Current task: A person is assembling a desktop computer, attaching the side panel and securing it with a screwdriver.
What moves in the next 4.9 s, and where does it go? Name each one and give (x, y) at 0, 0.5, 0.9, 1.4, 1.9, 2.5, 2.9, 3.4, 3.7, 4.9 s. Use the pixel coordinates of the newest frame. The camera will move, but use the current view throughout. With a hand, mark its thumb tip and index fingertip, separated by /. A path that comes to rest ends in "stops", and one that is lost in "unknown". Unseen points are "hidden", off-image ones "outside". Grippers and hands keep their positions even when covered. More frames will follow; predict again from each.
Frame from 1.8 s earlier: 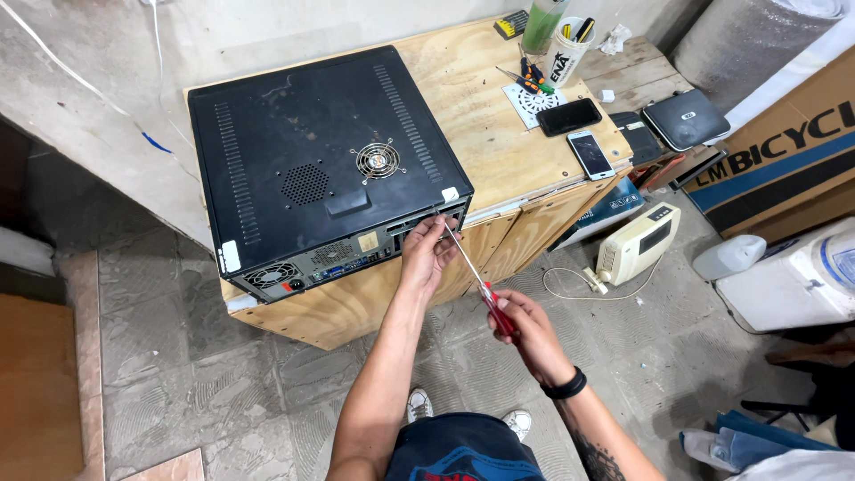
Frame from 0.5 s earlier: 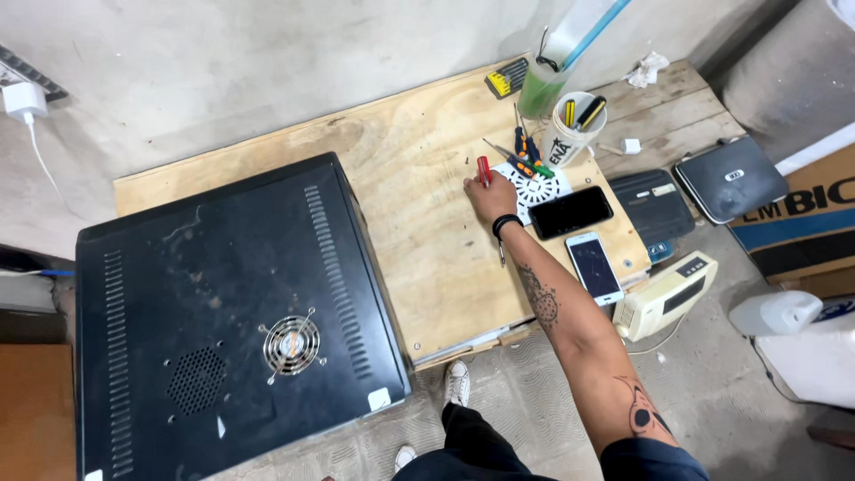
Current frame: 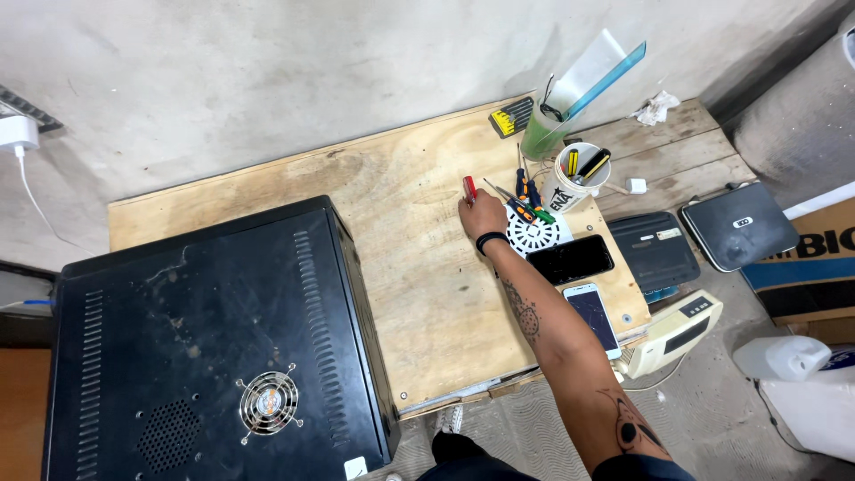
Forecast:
red-handled screwdriver: (470, 192) (463, 235) (455, 403) outside outside outside outside outside outside outside
small metal screw: hidden hidden hidden outside outside outside outside outside outside (214, 437)
right hand: (462, 201)/(472, 204) (454, 241)/(462, 250) (437, 403)/(437, 399) outside outside outside outside outside outside outside

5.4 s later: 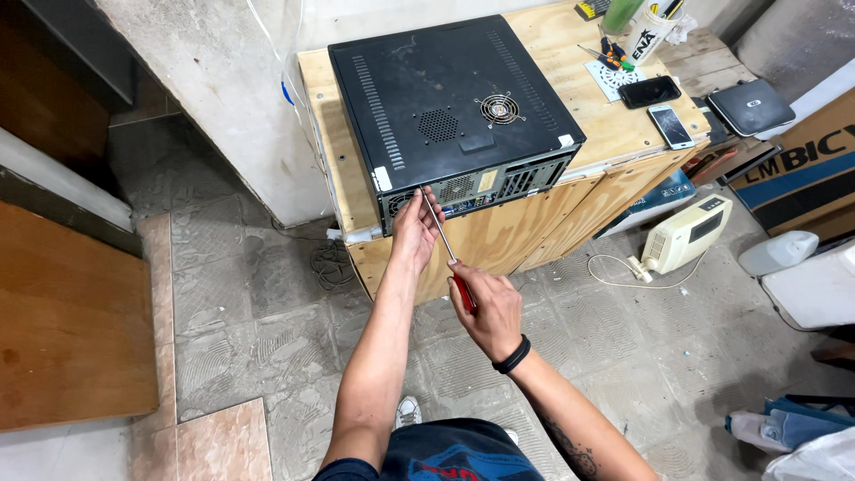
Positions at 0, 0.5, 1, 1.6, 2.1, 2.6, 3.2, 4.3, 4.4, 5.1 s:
left hand: (420, 191)/(430, 187) (426, 202)/(436, 198) (425, 196)/(432, 196) (428, 193)/(434, 194) (433, 199)/(438, 197) (428, 208)/(434, 202) (436, 208)/(439, 204) (429, 206)/(436, 203) (430, 204)/(434, 205) (427, 200)/(435, 196)
right hand: (451, 282)/(447, 268) (446, 306)/(462, 275) (455, 279)/(431, 295) (470, 281)/(457, 277) (451, 284)/(453, 284) (444, 304)/(459, 281) (439, 302)/(459, 278) (460, 277)/(444, 279) (443, 300)/(463, 276) (446, 299)/(458, 281)

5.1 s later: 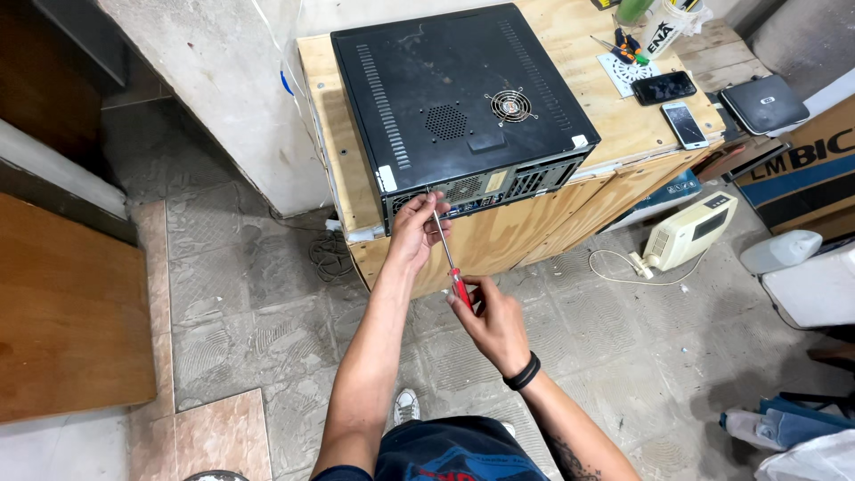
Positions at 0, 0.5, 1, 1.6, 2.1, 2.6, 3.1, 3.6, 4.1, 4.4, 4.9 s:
red-handled screwdriver: (452, 265) (448, 265) (458, 266) (454, 265) (485, 289) (629, 281) (636, 268) (648, 231) (622, 156) (618, 121) (608, 105)
left hand: (432, 197)/(441, 192) (427, 196)/(435, 190) (434, 202)/(443, 194) (435, 190)/(439, 194) (425, 182)/(440, 194) (395, 392)/(396, 406) (437, 421)/(436, 423) (438, 357)/(429, 366) (436, 298)/(435, 302) (448, 314)/(440, 324) (478, 295)/(475, 297)
right hand: (451, 301)/(463, 282) (442, 304)/(453, 279) (469, 268)/(439, 277) (467, 284)/(446, 279) (495, 308)/(476, 301) (628, 260)/(621, 269) (636, 257)/(629, 254) (640, 216)/(637, 209) (620, 154)/(618, 146) (610, 122)/(611, 114) (600, 98)/(599, 94)

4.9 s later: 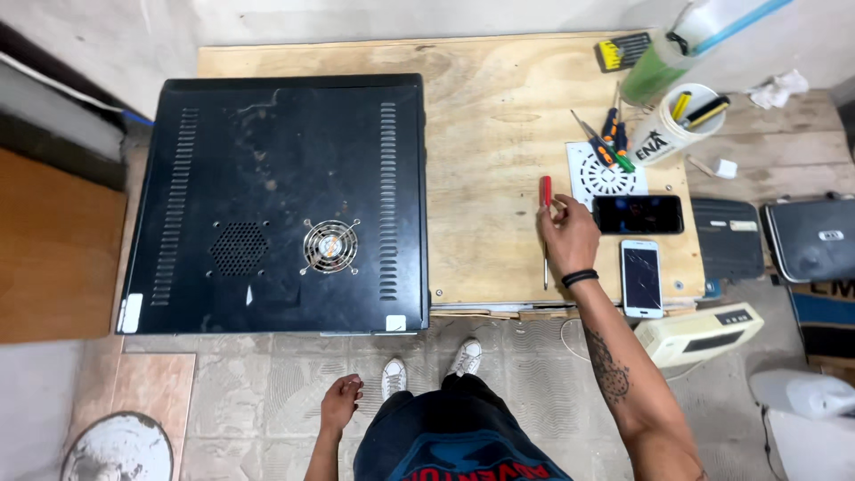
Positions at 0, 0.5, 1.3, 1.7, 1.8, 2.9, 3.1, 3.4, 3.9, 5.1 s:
black desktop computer case: (281, 203) (281, 203) (285, 193) (273, 137) (281, 109) (311, 110) (336, 84) (324, 83) (323, 74) (376, 69)
left hand: (358, 377)/(362, 372) (178, 342)/(177, 332) (103, 241)/(145, 206) (47, 96)/(108, 24) (127, 72)/outside (316, 241)/(202, 209) (325, 245)/(261, 213) (266, 233)/(220, 192) (175, 135)/(174, 127) (210, 161)/(211, 140)
right hand: (544, 208)/(552, 198) (443, 232)/(445, 202) (419, 231)/(458, 195) (416, 227)/(433, 200) (408, 223)/(431, 204) (478, 107)/(486, 90) (487, 21)/(498, 13) (473, 28)/(486, 22) (469, 141)/(481, 126) (502, 128)/(502, 113)

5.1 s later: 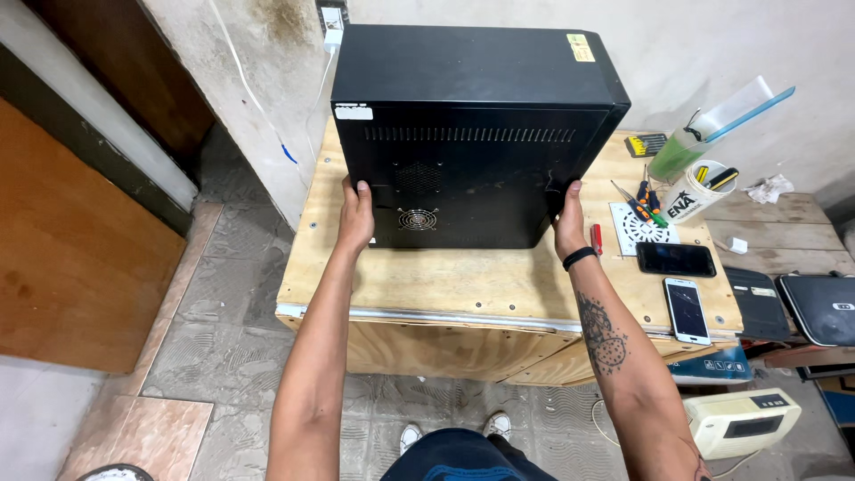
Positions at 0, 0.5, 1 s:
left hand: (361, 178)/(354, 169) (360, 272)/(358, 251) outside
right hand: (577, 175)/(567, 173) (545, 359)/(542, 345) outside

